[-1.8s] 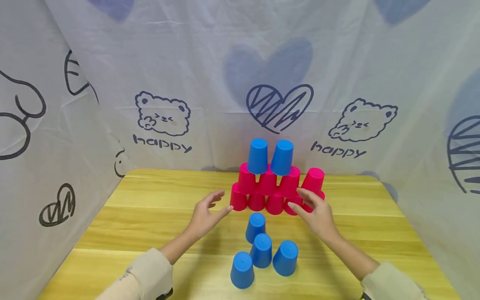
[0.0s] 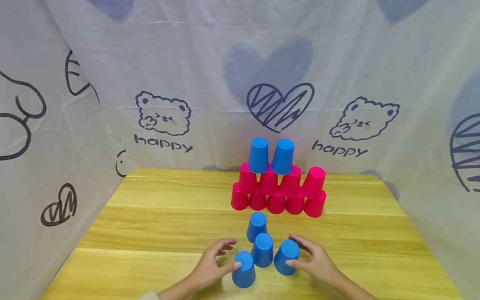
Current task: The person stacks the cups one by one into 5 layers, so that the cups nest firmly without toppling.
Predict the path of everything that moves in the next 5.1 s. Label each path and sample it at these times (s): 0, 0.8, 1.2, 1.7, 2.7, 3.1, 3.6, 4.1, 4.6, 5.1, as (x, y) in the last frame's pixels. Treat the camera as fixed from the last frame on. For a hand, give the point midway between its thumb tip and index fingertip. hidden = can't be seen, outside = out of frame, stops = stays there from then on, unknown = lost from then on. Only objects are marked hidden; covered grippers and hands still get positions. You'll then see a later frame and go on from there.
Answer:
blue plastic cup: (287, 257) (287, 257) (288, 257) (293, 253) (304, 236) (310, 225) (313, 212) (312, 198) (311, 186) (313, 172)
blue plastic cup: (244, 269) (243, 270) (243, 270) (244, 269) (240, 261) (237, 255) (236, 249) (235, 238) (233, 222) (231, 206)
left hand: (237, 245) (241, 256) (243, 259) (243, 260) (240, 251) (237, 246) (235, 240) (234, 231) (231, 217) (229, 203)
right hand: (284, 241) (282, 246) (283, 248) (289, 244) (301, 229) (306, 219) (309, 208) (308, 194) (307, 182) (309, 169)

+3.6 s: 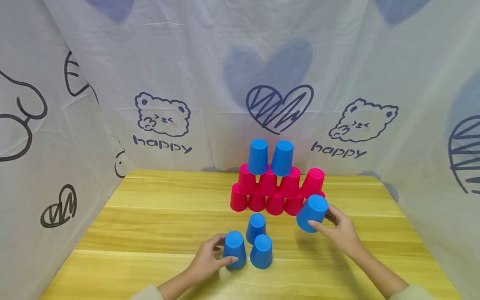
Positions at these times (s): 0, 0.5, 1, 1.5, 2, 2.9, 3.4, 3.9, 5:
blue plastic cup: (312, 213) (311, 199) (310, 187) (312, 173) (314, 164) (309, 160) stops
blue plastic cup: (235, 250) (234, 239) (232, 223) (230, 208) (232, 188) (247, 166) (255, 152) (253, 149) (262, 140)
left hand: (234, 242) (234, 233) (230, 218) (228, 204) (229, 186) (244, 164) (250, 150) (249, 148) (257, 138)
right hand: (308, 209) (307, 195) (306, 183) (308, 171) (309, 162) (306, 158) (306, 157) (307, 158) (312, 162)

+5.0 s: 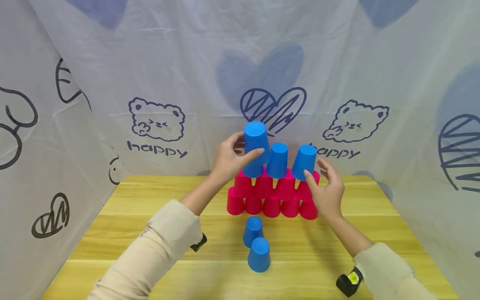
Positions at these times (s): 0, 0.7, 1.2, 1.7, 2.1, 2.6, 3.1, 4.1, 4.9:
blue plastic cup: (257, 142) (254, 137) (256, 136) (257, 133) (261, 134) (264, 132) stops
blue plastic cup: (259, 254) (259, 254) (259, 254) (259, 254) (259, 254) (258, 254) (257, 255) (261, 254) (272, 243)
left hand: (252, 141) (250, 136) (252, 136) (254, 132) (258, 133) (261, 130) (262, 130) (256, 131) (245, 137)
right hand: (307, 164) (281, 203) (268, 227) (259, 237) (256, 244) (256, 245) (255, 246) (258, 244) (269, 234)

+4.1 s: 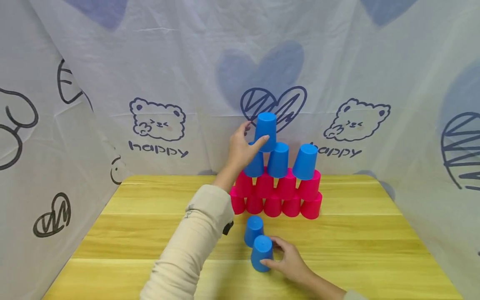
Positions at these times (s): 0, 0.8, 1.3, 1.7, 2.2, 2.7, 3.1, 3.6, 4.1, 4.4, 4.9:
blue plastic cup: (262, 253) (273, 243) (280, 231) (284, 222) (286, 219) (288, 216) (290, 211) (291, 206) (295, 196) (300, 187) (301, 172)
left hand: (256, 130) (245, 136) (238, 148) (234, 157) (230, 170) (231, 185) (236, 196) (243, 210) (250, 219) (252, 221) (254, 223)
right hand: (259, 244) (270, 233) (278, 222) (282, 214) (284, 212) (285, 208) (288, 204) (290, 198) (293, 189) (298, 181) (299, 164)

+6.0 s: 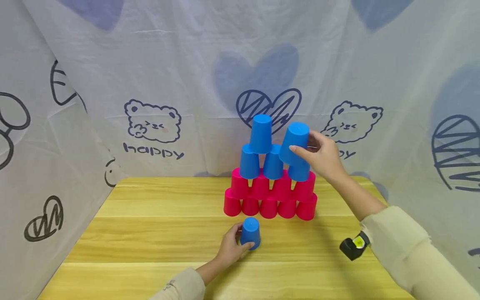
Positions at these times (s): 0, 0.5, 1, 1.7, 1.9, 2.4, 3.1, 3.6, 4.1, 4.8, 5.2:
blue plastic cup: (294, 144) (293, 140) (291, 136) stops
blue plastic cup: (251, 234) (248, 231) (241, 218) (230, 202) (229, 195) (228, 180) (226, 161) (231, 154) (235, 142) (246, 126) (257, 112)
left hand: (249, 229) (245, 225) (239, 214) (228, 198) (227, 193) (226, 179) (224, 162) (228, 155) (231, 144) (243, 128) (253, 116)

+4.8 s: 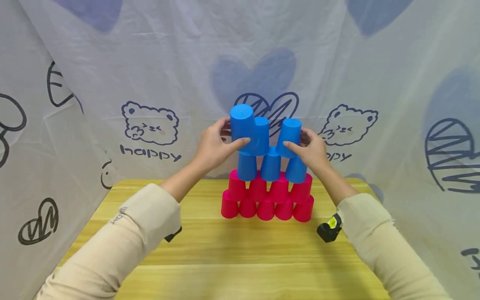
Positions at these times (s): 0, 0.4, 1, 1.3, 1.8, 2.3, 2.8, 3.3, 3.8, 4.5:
blue plastic cup: (244, 128) (255, 115) (262, 101) (266, 102) (270, 104) (275, 105) (279, 105) stops
left hand: (241, 130) (251, 119) (258, 103) (261, 105) (266, 107) (270, 107) (273, 107) (270, 109) (270, 109) (241, 115)

